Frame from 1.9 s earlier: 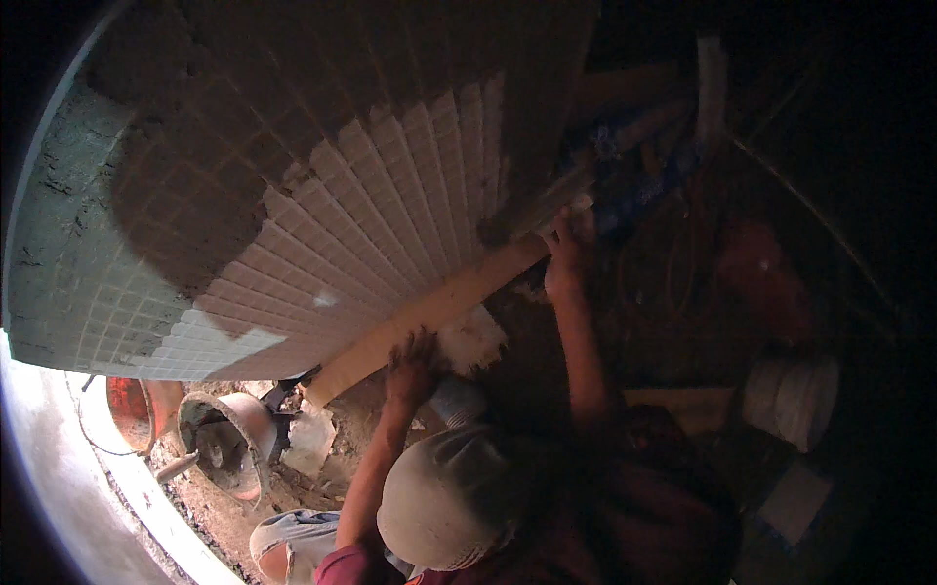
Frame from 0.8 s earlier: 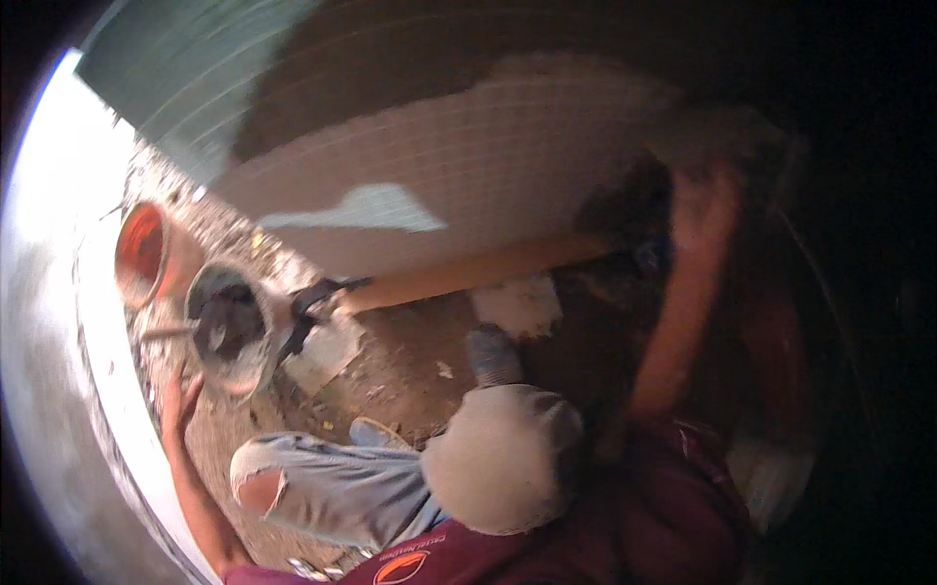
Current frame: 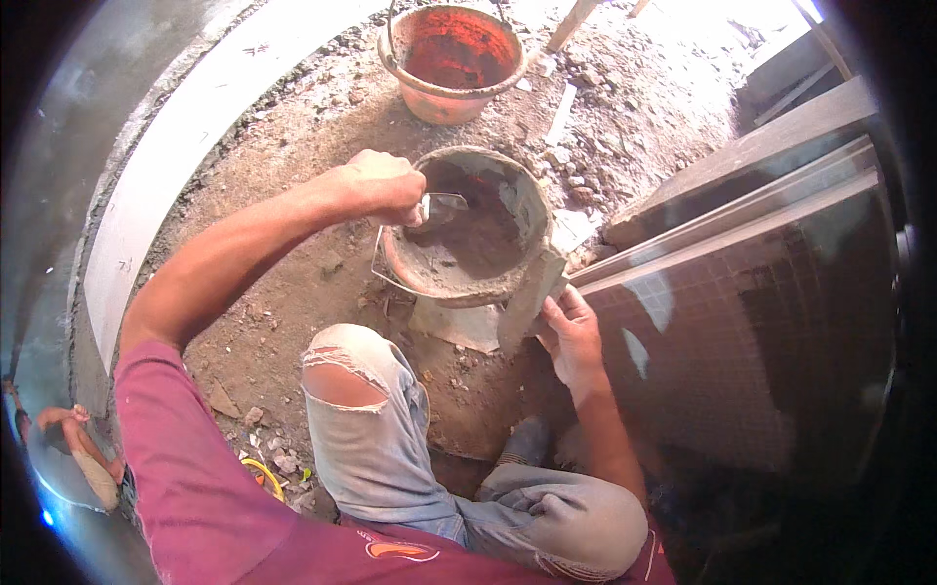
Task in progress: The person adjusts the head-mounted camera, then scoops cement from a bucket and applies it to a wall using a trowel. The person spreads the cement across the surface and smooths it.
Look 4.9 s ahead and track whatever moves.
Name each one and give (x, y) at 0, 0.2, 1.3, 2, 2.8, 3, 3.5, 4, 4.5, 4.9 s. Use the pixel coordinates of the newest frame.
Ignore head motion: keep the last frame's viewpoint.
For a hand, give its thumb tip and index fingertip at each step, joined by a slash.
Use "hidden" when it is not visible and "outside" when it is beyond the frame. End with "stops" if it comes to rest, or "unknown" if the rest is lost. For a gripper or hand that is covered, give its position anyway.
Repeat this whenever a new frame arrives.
rectangular plastering float: (533, 298) (524, 295) (523, 278) (670, 375) (636, 360) (698, 356) (603, 372) (719, 364) (722, 330) (713, 335)
wooden-handled mason's trowel: (427, 206) (434, 186) (440, 247) (397, 258) (402, 235) stops
left hand: (409, 215)/(393, 198) (426, 188)/(412, 177) (398, 305)/(407, 285) (353, 320)/(358, 289) (514, 347)/(539, 326) (519, 330)/(545, 313) (498, 336)/(535, 310) (518, 344)/(537, 309) (524, 339)/(534, 300) (526, 340)/(539, 309)
right hand: (543, 300)/(539, 278) (534, 298)/(532, 280) (543, 280)/(523, 264) (680, 390)/(666, 366) (634, 370)/(645, 361) (692, 376)/(705, 362) (597, 379)/(608, 370) (721, 377)/(729, 359) (696, 323)/(709, 339) (679, 318)/(697, 329)

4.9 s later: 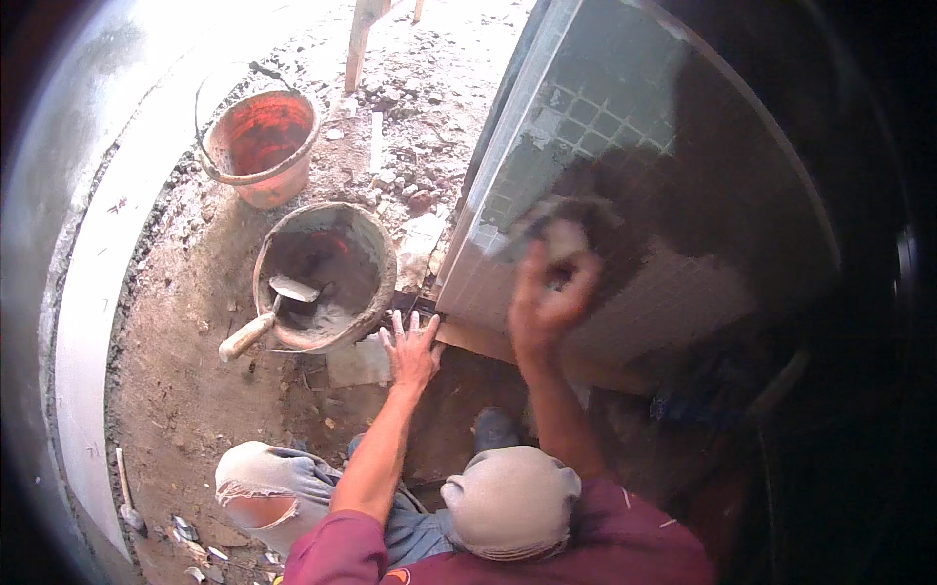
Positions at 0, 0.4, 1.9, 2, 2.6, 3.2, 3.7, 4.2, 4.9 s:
rectangular plastering float: (564, 234) (505, 181) (476, 331) (469, 329) (495, 292) (488, 289) (464, 324) (508, 264) (483, 313)
right hand: (519, 241)/(546, 239) (476, 196)/(507, 190) (477, 345)/(482, 332) (469, 341)/(476, 330) (499, 314)/(511, 297) (485, 316)/(494, 301) (467, 334)/(476, 325) (512, 292)/(521, 275) (490, 315)/(494, 305)

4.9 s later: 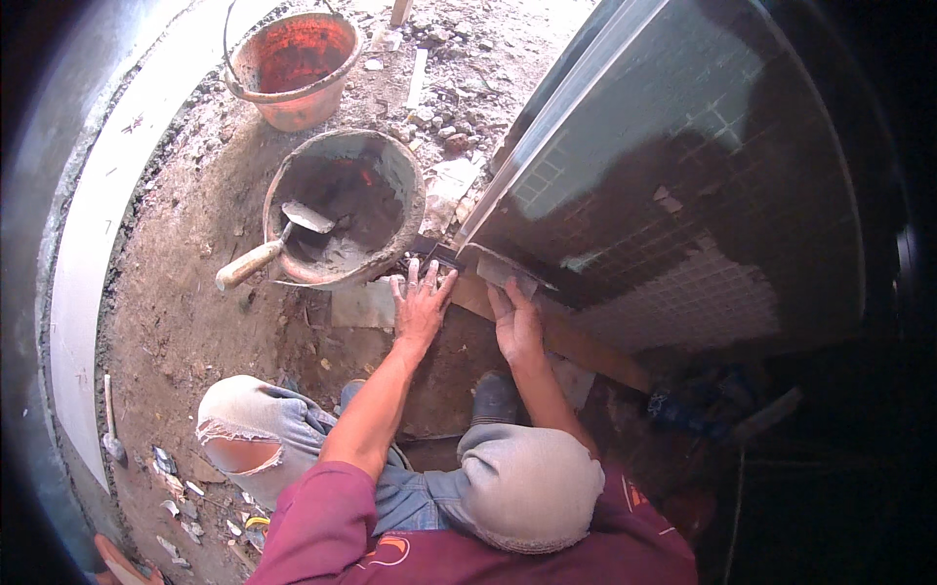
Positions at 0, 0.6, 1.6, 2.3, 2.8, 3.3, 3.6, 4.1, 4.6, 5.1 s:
rectangular plastering float: (508, 272) (623, 217) (670, 240) (548, 328) (561, 300) (574, 286) (531, 282) (791, 281) (748, 320) (628, 371)
right hand: (515, 275)/(520, 266) (625, 266)/(632, 240) (684, 252)/(680, 238) (551, 333)/(560, 326) (566, 306)/(571, 297) (592, 302)/(592, 291) (534, 291)/(544, 283) (792, 313)/(782, 287) (740, 322)/(745, 330) (632, 372)/(629, 370)

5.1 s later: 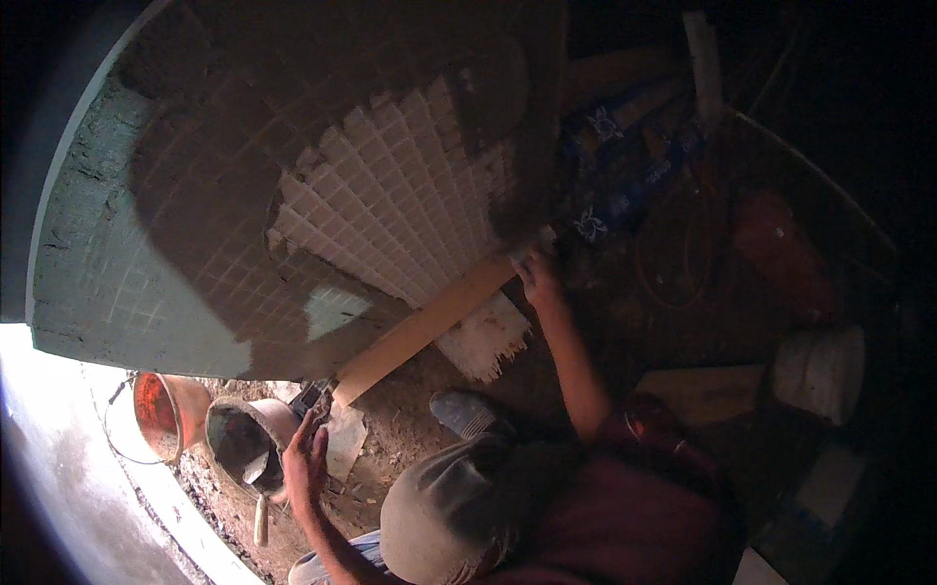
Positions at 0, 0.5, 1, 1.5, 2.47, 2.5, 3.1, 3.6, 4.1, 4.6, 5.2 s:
rectangular plastering float: (527, 243) (534, 200) (377, 150) (438, 224) (538, 159) (532, 160) (322, 361) (307, 401) (295, 405) (264, 481) (280, 410)
wooden-handled mason's trowel: (261, 491) (261, 491) (261, 491) (261, 491) (265, 496) (265, 495) (263, 483) (278, 464) (278, 465) (294, 473) (280, 489)
left hand: (323, 433)/(310, 414) (264, 494)/(246, 461) (286, 494)/(268, 463) (290, 503)/(271, 472) (257, 516)/(245, 510) (260, 516)/(247, 511) (265, 498)/(271, 508) (269, 481)/(286, 501) (267, 507)/(289, 499) (318, 506)/(296, 496) (309, 529)/(290, 523)
right hand: (528, 242)/(530, 237) (534, 201)/(540, 192) (376, 182)/(394, 140) (426, 253)/(440, 230) (545, 162)/(544, 154) (535, 166)/(534, 157) (334, 377)/(330, 352) (315, 405)/(306, 387) (294, 398)/(294, 401) (265, 467)/(256, 482) (311, 422)/(286, 416)

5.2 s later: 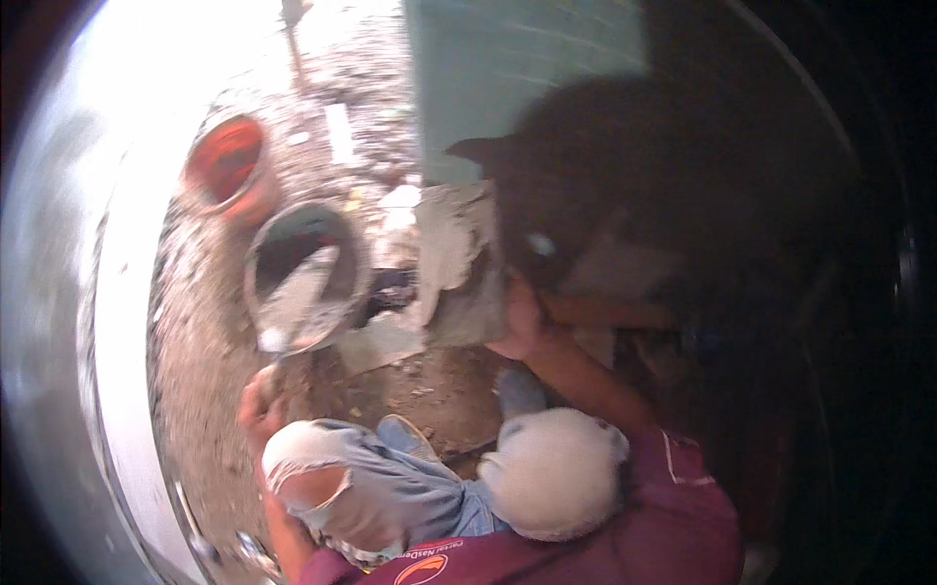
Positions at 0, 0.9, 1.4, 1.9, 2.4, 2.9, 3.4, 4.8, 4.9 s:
rectangular plastering float: (460, 263) (627, 254) (654, 296) (690, 296) (658, 312) (564, 221) (622, 311) (629, 280) (670, 258)
wooden-handled mason's trowel: (278, 333) (283, 306) (278, 314) stops
left hand: (286, 395)/(271, 374) (319, 333)/(328, 300) (457, 379)/(481, 341) (507, 377)/(522, 343) (507, 357)/(514, 323) stops
right hand: (488, 299)/(455, 274) (621, 266)/(631, 263) (655, 293)/(654, 287) (683, 290)/(690, 293) (664, 308)/(665, 305) (562, 243)/(572, 238) (612, 318)/(624, 312) (635, 285)/(635, 279) (664, 278)/(667, 268)

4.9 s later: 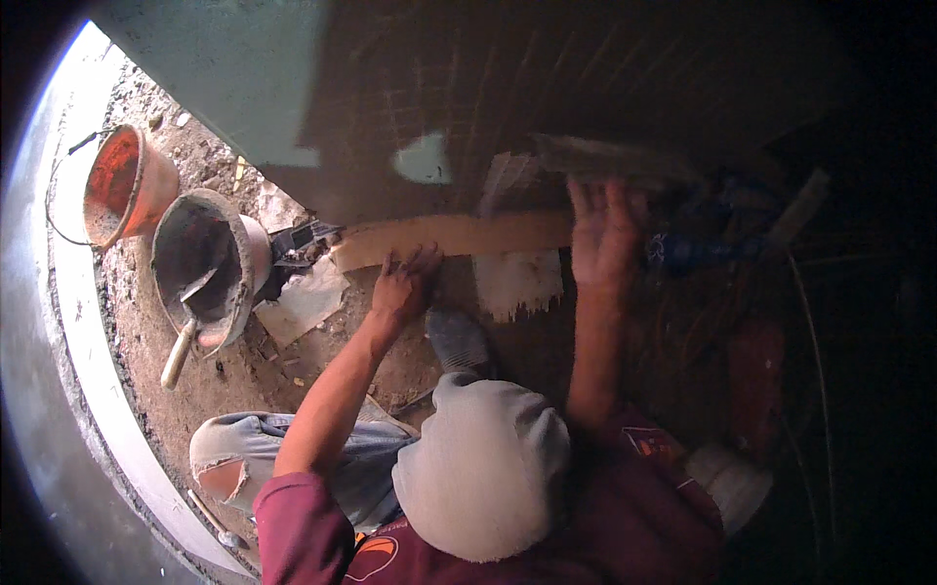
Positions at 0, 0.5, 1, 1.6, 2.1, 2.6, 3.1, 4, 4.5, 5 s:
rectangular plastering float: (608, 162) (499, 213) (582, 139) (488, 217) (465, 208) (525, 111) (621, 172) (766, 137) (714, 155) (760, 145)
left hand: (432, 291)/(438, 254) (436, 286)/(438, 252) (432, 286)/(439, 250) (438, 290)/(441, 252) (437, 286)/(442, 254) (441, 291)/(441, 254) (432, 285)/(436, 253) (325, 304)/(335, 261) (291, 312)/(298, 260) (292, 306)/(305, 249)
right hand: (601, 189)/(607, 174) (495, 219)/(499, 209) (580, 161)/(594, 135) (483, 219)/(485, 212) (467, 216)/(471, 200) (532, 149)/(542, 120) (602, 175)/(616, 170) (763, 127)/(761, 127) (737, 158)/(715, 147) (761, 144)/(762, 146)

